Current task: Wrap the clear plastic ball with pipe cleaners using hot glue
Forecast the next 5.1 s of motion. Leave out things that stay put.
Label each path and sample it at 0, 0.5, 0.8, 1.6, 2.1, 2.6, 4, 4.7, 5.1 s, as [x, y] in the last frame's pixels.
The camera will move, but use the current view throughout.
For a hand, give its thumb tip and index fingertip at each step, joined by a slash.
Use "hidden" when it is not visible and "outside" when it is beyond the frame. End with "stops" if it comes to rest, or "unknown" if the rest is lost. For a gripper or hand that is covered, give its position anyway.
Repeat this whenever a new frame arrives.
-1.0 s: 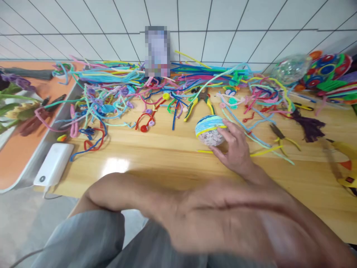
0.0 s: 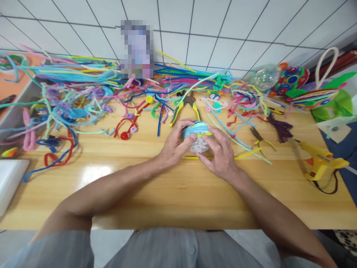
clear plastic ball partly wrapped in blue and yellow pipe cleaners: [197, 138] [197, 139] [197, 139] [197, 138] [198, 136] [196, 133] [205, 136] [216, 134] [214, 136]
left hand: [196, 136]/[195, 126] [200, 137]/[193, 127] [199, 138]/[192, 127] [197, 135]/[193, 127] [203, 153]/[195, 121] [196, 143]/[189, 117] [203, 159]/[196, 119] [202, 156]/[202, 135] [201, 157]/[204, 139]
right hand: [197, 152]/[202, 136] [195, 153]/[205, 136] [195, 153]/[204, 137] [196, 153]/[200, 137] [197, 151]/[214, 127] [198, 152]/[215, 125] [206, 151]/[216, 124] [237, 129]/[213, 125] [226, 132]/[212, 127]

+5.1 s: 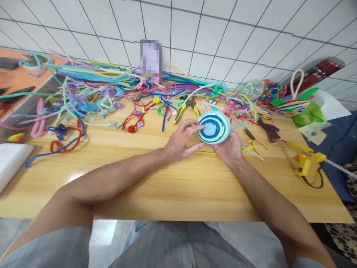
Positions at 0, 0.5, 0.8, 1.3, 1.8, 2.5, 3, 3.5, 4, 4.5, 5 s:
clear plastic ball partly wrapped in blue and yellow pipe cleaners: [214, 128] [215, 129] [215, 130] [217, 126] [212, 124] [208, 126] [201, 128] [202, 130] [202, 130] [200, 132] [201, 133]
left hand: [203, 146]/[206, 127] [204, 153]/[213, 137] [204, 153]/[213, 137] [203, 147]/[205, 132] [200, 140]/[197, 126] [205, 146]/[201, 124] [204, 142]/[195, 115] [205, 145]/[198, 117] [204, 142]/[197, 118] [200, 139]/[196, 121] [203, 142]/[195, 123]
right hand: [224, 127]/[212, 123] [224, 127]/[212, 125] [224, 127]/[211, 124] [229, 129]/[218, 121] [217, 138]/[225, 116] [206, 141]/[223, 119] [203, 143]/[215, 123] [209, 143]/[216, 123] [212, 141]/[214, 123] [214, 138]/[211, 125] [214, 135]/[212, 125]

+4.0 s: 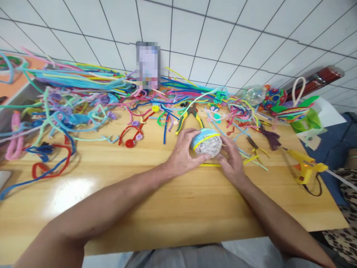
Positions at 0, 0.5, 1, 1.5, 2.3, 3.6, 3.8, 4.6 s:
clear plastic ball partly wrapped in blue and yellow pipe cleaners: [207, 144] [205, 145] [205, 147] [205, 146] [206, 145] [207, 145] [206, 143] [209, 151]
left hand: [209, 157]/[202, 132] [205, 155]/[201, 135] [209, 158]/[200, 138] [211, 158]/[205, 135] [213, 162]/[207, 133] [206, 159]/[203, 131] [201, 153]/[203, 132] [212, 168]/[208, 134]
right hand: [216, 154]/[219, 136] [218, 151]/[216, 137] [218, 148]/[217, 137] [222, 146]/[220, 136] [216, 154]/[218, 138] [225, 151]/[220, 137] [225, 150]/[220, 143] [224, 151]/[224, 145]

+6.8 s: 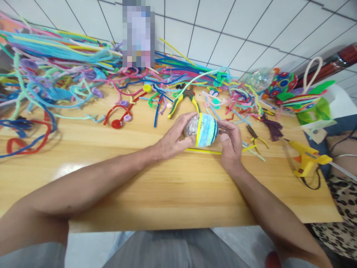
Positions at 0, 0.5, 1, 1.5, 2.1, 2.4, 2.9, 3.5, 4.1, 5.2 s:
clear plastic ball partly wrapped in blue and yellow pipe cleaners: [201, 130] [202, 130] [205, 127] [202, 125] [181, 96] [184, 97] [192, 111] [200, 111] stops
large pliers with yellow and black handles: [186, 98] [186, 98] [186, 98] [186, 98] [186, 98] [199, 117] [208, 121] [214, 123] [209, 129] [209, 129]
left hand: [198, 141]/[201, 115] [199, 140]/[201, 115] [201, 140]/[199, 114] [202, 137]/[195, 115] [184, 103]/[176, 94] [187, 105]/[177, 92] [194, 121]/[185, 98] [203, 121]/[198, 98] [199, 126]/[197, 97] [192, 108]/[190, 107]
right hand: [222, 135]/[219, 124] [209, 140]/[217, 122] [221, 130]/[223, 120] [207, 138]/[218, 119] [211, 130]/[211, 125] [199, 124]/[202, 120] [209, 127]/[208, 120] [206, 130]/[212, 114] [204, 129]/[214, 107] [209, 127]/[217, 107]

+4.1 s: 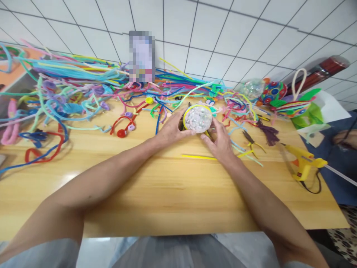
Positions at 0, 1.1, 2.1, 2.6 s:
left hand: [197, 134]/[194, 107] [190, 117]/[188, 116] [197, 139]/[196, 107] [194, 128]/[195, 108]
right hand: [202, 136]/[210, 116] [206, 134]/[213, 116] [227, 126]/[226, 118] unknown

